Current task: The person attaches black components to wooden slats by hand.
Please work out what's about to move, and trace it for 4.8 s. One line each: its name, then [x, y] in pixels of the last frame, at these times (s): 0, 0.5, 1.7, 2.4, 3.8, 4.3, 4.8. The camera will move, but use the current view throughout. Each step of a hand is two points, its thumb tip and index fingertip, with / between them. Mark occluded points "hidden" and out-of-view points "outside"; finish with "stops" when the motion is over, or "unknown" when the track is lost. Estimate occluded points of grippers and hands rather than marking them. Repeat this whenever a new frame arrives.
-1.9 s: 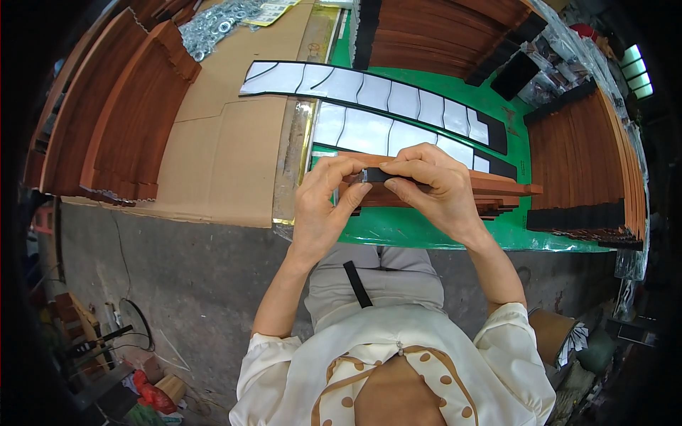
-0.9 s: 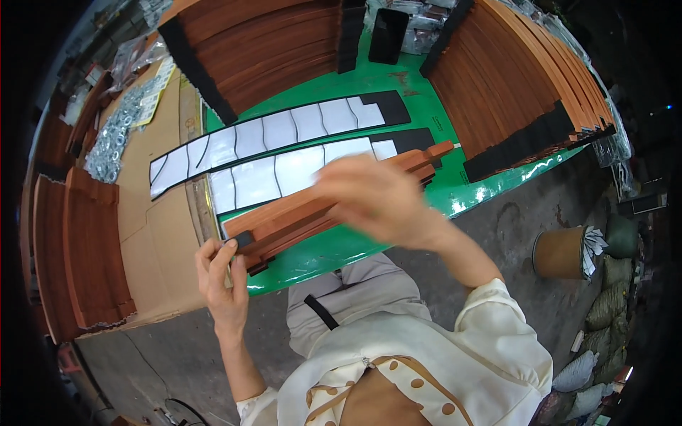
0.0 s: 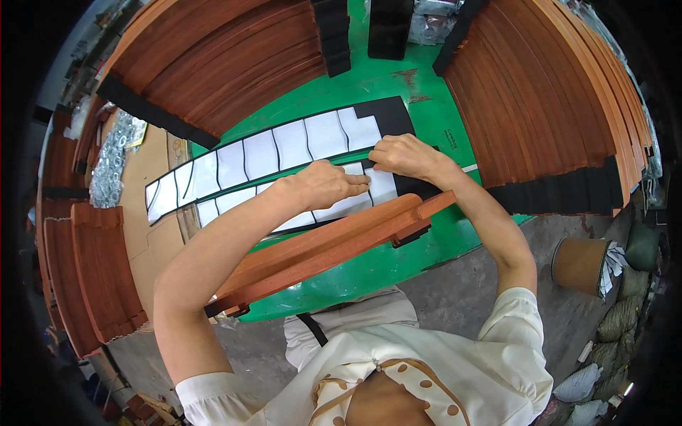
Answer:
reddish-brown wooden slat: [341, 242] [341, 242] [313, 247] [315, 249] [319, 249] [320, 234] [318, 240]
small black adhesive pad: [213, 309] [213, 309] [200, 297] [201, 297] [200, 298] [211, 288] [226, 268]
small black adhesive pad: [370, 163] [421, 117] [425, 196] [424, 196] [437, 192] [447, 188] [434, 219]
left hand: [334, 188]/[364, 187] [340, 191]/[366, 182] [408, 214]/[400, 204] [408, 214]/[399, 201] [412, 214]/[416, 199] [423, 216]/[434, 200] [198, 316]/[199, 300]
right hand: [378, 167]/[378, 159] [424, 114]/[413, 114] [438, 203]/[434, 189] [437, 202]/[431, 189] [445, 195]/[441, 179] [457, 174]/[450, 165] [463, 166]/[449, 164]

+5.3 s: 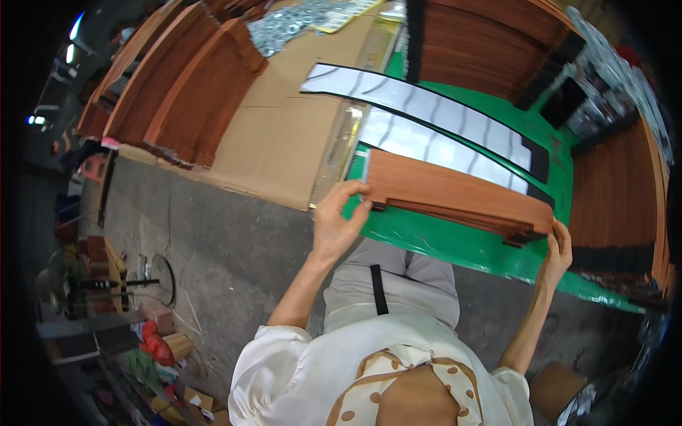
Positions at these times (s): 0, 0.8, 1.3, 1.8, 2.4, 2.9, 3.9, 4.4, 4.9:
reddish-brown wooden slat: [183, 77] [192, 73] [315, 63] [488, 199] [484, 209] [482, 215] [488, 196] stops
small black adhesive pad: hidden hidden hidden [550, 153] [524, 148] [524, 146] [412, 173] [406, 184] [408, 170]
left hand: [366, 204]/[364, 189] [157, 135]/[147, 130] [215, 118]/[212, 107] [389, 173]/[392, 162] [368, 191]/[359, 149] [348, 174]/[347, 146] [395, 186]/[395, 159] [396, 182]/[398, 159] unknown
right hand: [553, 236]/[556, 222] [572, 223]/[570, 213] [558, 211]/[559, 199] [529, 215]/[536, 195] [524, 156]/[527, 151] [532, 151]/[531, 149] [424, 180]/[425, 166] [420, 192]/[416, 174] [418, 181]/[418, 163]

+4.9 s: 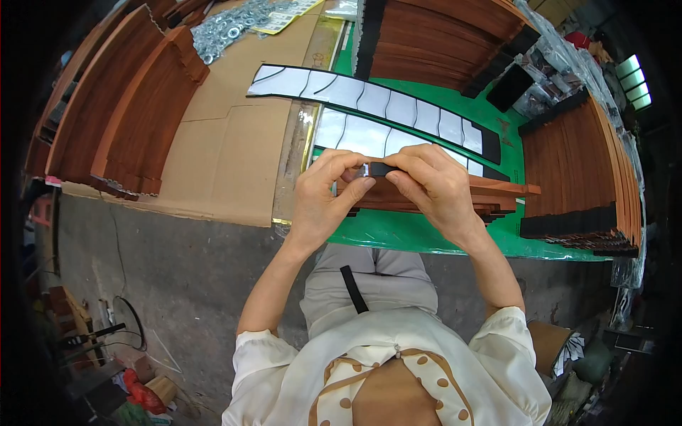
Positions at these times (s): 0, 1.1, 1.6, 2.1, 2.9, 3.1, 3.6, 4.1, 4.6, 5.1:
reddish-brown wooden slat: [458, 182] [460, 183] [465, 184] [433, 189] [451, 194] [451, 194] [451, 194] [451, 194] [451, 194] [419, 175]
small black adhesive pad: [378, 169] [374, 169] [381, 169] [345, 175] [369, 168] [377, 165] hidden hidden hidden [420, 178]
small black adhesive pad: hidden hidden hidden hidden hidden hidden [491, 188] [513, 179] [533, 171] [546, 190]
right hand: [390, 179]/[390, 161] [388, 179]/[388, 162] [401, 184]/[400, 164] [456, 189]/[465, 174] [483, 181]/[483, 176] [483, 186]/[480, 178] [494, 184]/[488, 180] [484, 187]/[485, 175] [537, 173]/[533, 163] [548, 199]/[549, 183]

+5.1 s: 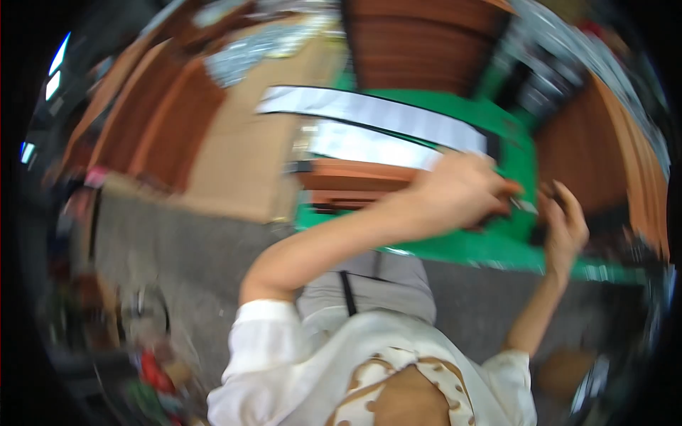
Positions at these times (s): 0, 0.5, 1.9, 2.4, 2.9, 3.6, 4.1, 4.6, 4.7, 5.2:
reddish-brown wooden slat: [400, 179] [409, 191] [403, 191] [405, 191] [403, 192] [408, 191] [406, 192] [400, 193] [404, 192] [419, 185]
small black adhesive pad: [302, 166] [365, 173] [353, 165] [365, 164] [367, 165] [379, 168] [378, 169] [363, 166] [355, 162] [307, 173]
small black adhesive pad: [548, 192] [518, 192] hidden [506, 187] [506, 188] [513, 189] [513, 189] [514, 187] [508, 186] [519, 190]
left hand: [492, 215]/[497, 201] [492, 200]/[493, 180] [495, 197]/[491, 184] [496, 196]/[492, 183] [498, 195]/[491, 183] [500, 193]/[502, 184] [499, 194]/[501, 186] [487, 193]/[503, 187] [492, 195]/[508, 189] [358, 198]/[362, 183]
right hand: [551, 202]/[552, 184] [524, 200]/[524, 186] unknown

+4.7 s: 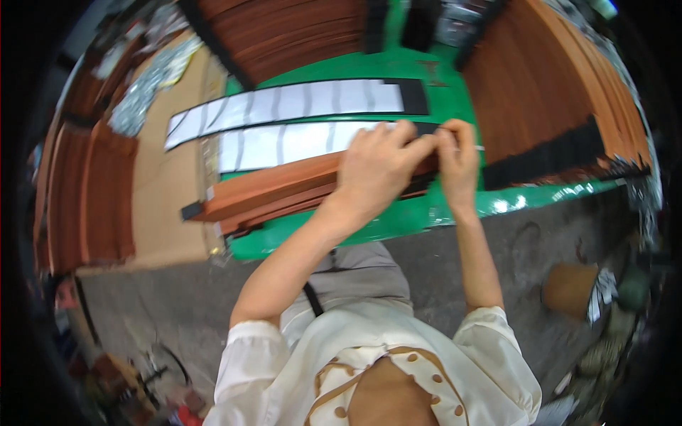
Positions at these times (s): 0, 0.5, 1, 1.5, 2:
reddish-brown wooden slat: [314, 181] [333, 165] [322, 171] [329, 180] [331, 194]
stack of wooden slats: [311, 202] [311, 202] [311, 202] [327, 191] [326, 185]
small black adhesive pad: [192, 211] [216, 197] hidden hidden hidden
small black adhesive pad: [428, 136] [448, 134] hidden hidden hidden
left hand: [410, 154]/[428, 141] [243, 223]/[236, 209] [219, 226]/[216, 215] [204, 202]/[224, 197] [207, 187]/[242, 198]
right hand: [441, 132]/[442, 129] [475, 125]/[461, 122] [471, 157]/[469, 143] [461, 147]/[439, 154] [456, 144]/[424, 165]

